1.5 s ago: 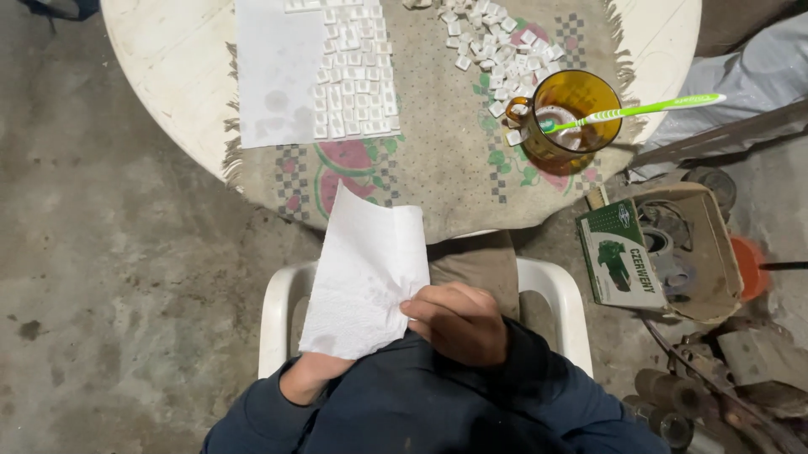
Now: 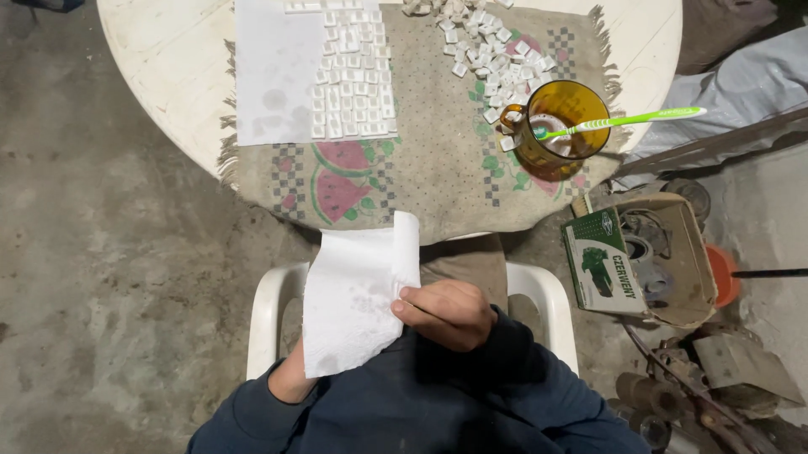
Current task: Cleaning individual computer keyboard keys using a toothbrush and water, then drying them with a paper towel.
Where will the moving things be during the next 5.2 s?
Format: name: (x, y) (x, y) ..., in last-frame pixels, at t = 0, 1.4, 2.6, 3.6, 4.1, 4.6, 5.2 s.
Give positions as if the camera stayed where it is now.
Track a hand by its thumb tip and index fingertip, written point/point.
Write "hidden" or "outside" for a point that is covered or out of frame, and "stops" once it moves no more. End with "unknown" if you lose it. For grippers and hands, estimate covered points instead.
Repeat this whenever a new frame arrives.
white paper towel: (359, 295) (354, 251) (296, 252) (310, 242) (316, 240) (319, 237) (322, 243)
left hand: (367, 309)/(367, 274) (287, 342)/(302, 252) (281, 262)/(312, 242) (306, 279)/(327, 258) (335, 281)/(338, 263) (335, 276)/(334, 253) (340, 283)/(338, 260)
right hand: (412, 313)/(402, 308) (414, 272)/(418, 276) (374, 261)/(368, 250) (348, 281)/(351, 262) (353, 288)/(355, 266) (358, 281)/(356, 259) (361, 281)/(349, 273)

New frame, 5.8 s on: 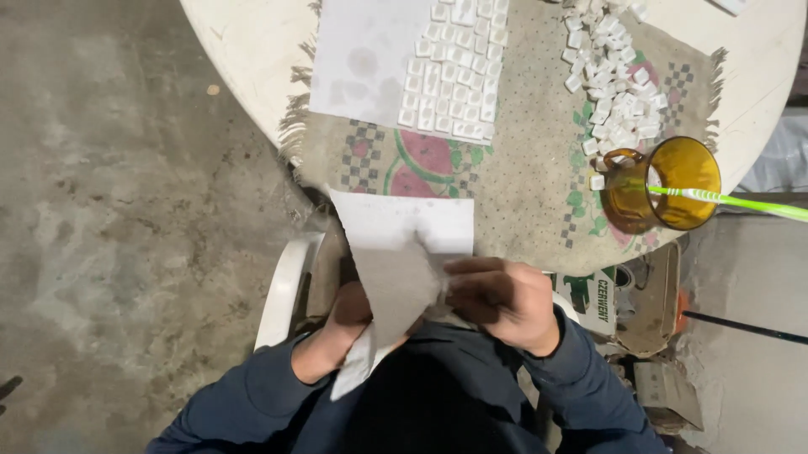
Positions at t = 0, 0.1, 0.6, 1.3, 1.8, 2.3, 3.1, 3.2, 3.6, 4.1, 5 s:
white paper towel: (398, 265) (399, 259) (391, 296) (387, 285) (387, 290) (386, 285) (382, 274) stops
white keycap: hidden hidden hidden outside (391, 1) (401, 6) stops
left hand: (405, 327)/(413, 308) (407, 318)/(413, 299) (367, 317)/(374, 305) (358, 307)/(368, 301) (366, 308)/(372, 301) (368, 309)/(374, 298) (372, 303)/(375, 292) (372, 302)/(375, 292) (372, 303)/(374, 294) (372, 301)/(377, 290) (371, 298)/(378, 289)
right hand: (453, 297)/(458, 282) (457, 293)/(461, 278) (502, 23)/(512, 14) outside outside (425, 12)/outside (420, 7)/outside (420, 10)/outside (428, 13)/outside (415, 31)/(408, 15) (434, 44)/(432, 18)

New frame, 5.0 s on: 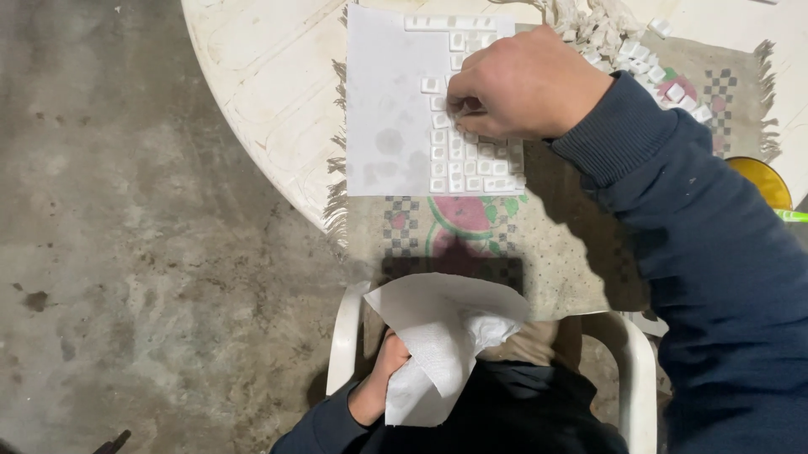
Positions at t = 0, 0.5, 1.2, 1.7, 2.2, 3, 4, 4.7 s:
right hand: (466, 122)/(460, 97) (461, 116)/(460, 99) (465, 100)/(470, 82) (464, 98)/(469, 86) (462, 81)/(461, 64) (456, 79)/(469, 67) (441, 77)/(444, 62) (461, 100)/(460, 77)

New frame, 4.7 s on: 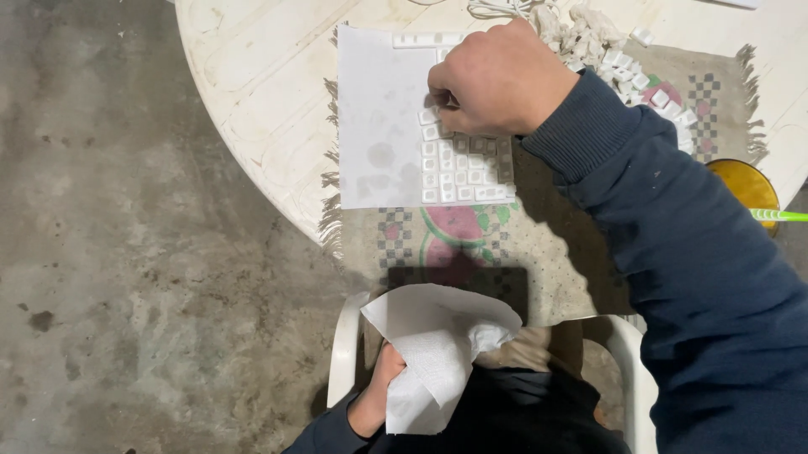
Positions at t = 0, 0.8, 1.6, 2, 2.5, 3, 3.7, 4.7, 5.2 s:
left hand: (437, 369)/(441, 360) (436, 366)/(442, 351) (437, 367)/(443, 352) (439, 367)/(445, 351) (440, 366)/(444, 350) (437, 367)/(442, 338) (434, 364)/(438, 332) stops
right hand: (448, 112)/(446, 90) (456, 112)/(452, 91) (447, 98)/(449, 79) (434, 78)/(441, 66) (432, 112)/(431, 94) (436, 107)/(444, 95) (448, 111)/(456, 92) (440, 127)/(446, 107) (450, 130)/(451, 110)

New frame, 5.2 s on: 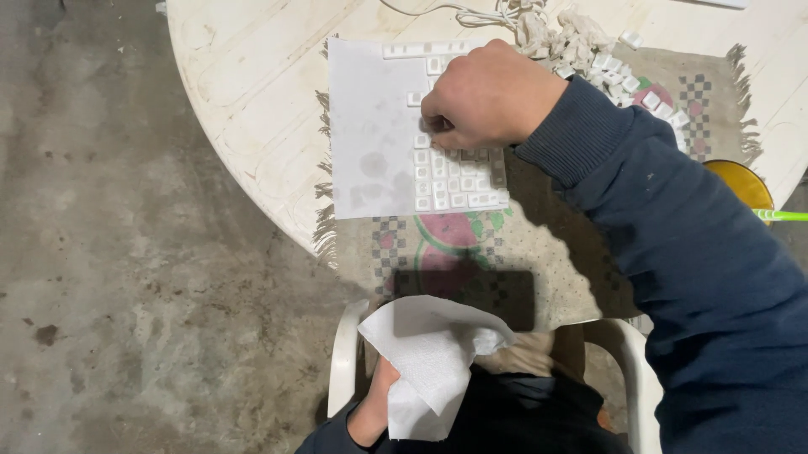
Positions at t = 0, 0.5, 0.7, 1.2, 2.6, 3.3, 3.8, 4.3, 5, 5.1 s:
white paper towel: (433, 357) (433, 357) (434, 355) (431, 360) (430, 360) (304, 205) (399, 142) (509, 70) stops
white keycap: (414, 98) (414, 98) (412, 97) (426, 42) (416, 50) stops
left hand: (435, 377)/(435, 340) (434, 376)/(436, 343) (433, 373)/(433, 341) (432, 372)/(429, 339) (429, 370)/(428, 331) (244, 269)/(239, 219) unknown
right hand: (440, 138)/(441, 118) (432, 94)/(435, 72) (421, 96)/(424, 75) (430, 51)/(437, 29) (417, 63)/(422, 39) (603, 411)/(595, 391) (548, 387)/(538, 377) (559, 363)/(541, 358) (549, 366)/(537, 351) (548, 363)/(536, 348)

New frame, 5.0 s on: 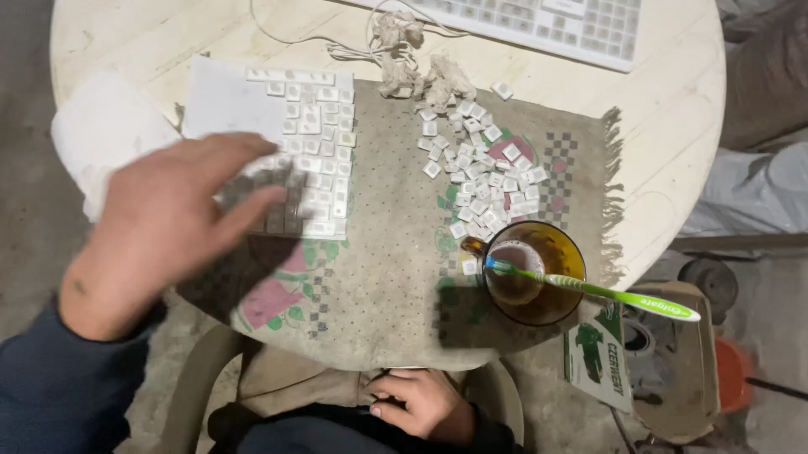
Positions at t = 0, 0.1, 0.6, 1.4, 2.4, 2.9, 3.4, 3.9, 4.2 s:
white paper towel: (107, 126) (107, 126) (79, 129) (144, 159) stops
green toothbrush: (591, 289) (591, 289) (591, 289) (591, 289) (582, 287) (616, 304) (558, 296) (631, 335) (560, 427)
white keycap: hidden hidden hidden hidden hidden (316, 318) (343, 278) (375, 327) (439, 406)
left hand: (279, 194)/(275, 158) (187, 187)/(164, 141) (108, 183)/(96, 177) (401, 185)/(391, 172) (434, 188)/(433, 187) (305, 320)/(330, 300) (334, 297)/(345, 270) (371, 338)/(384, 321) (429, 408)/(445, 389)
right hand: (380, 411)/(375, 394) (381, 408)/(376, 391) (376, 401)/(371, 383) (385, 408)/(378, 387) (639, 323)/(601, 274) (624, 318)/(657, 306) (580, 324)/(574, 286) (690, 397)/(691, 362) outside/(595, 446)

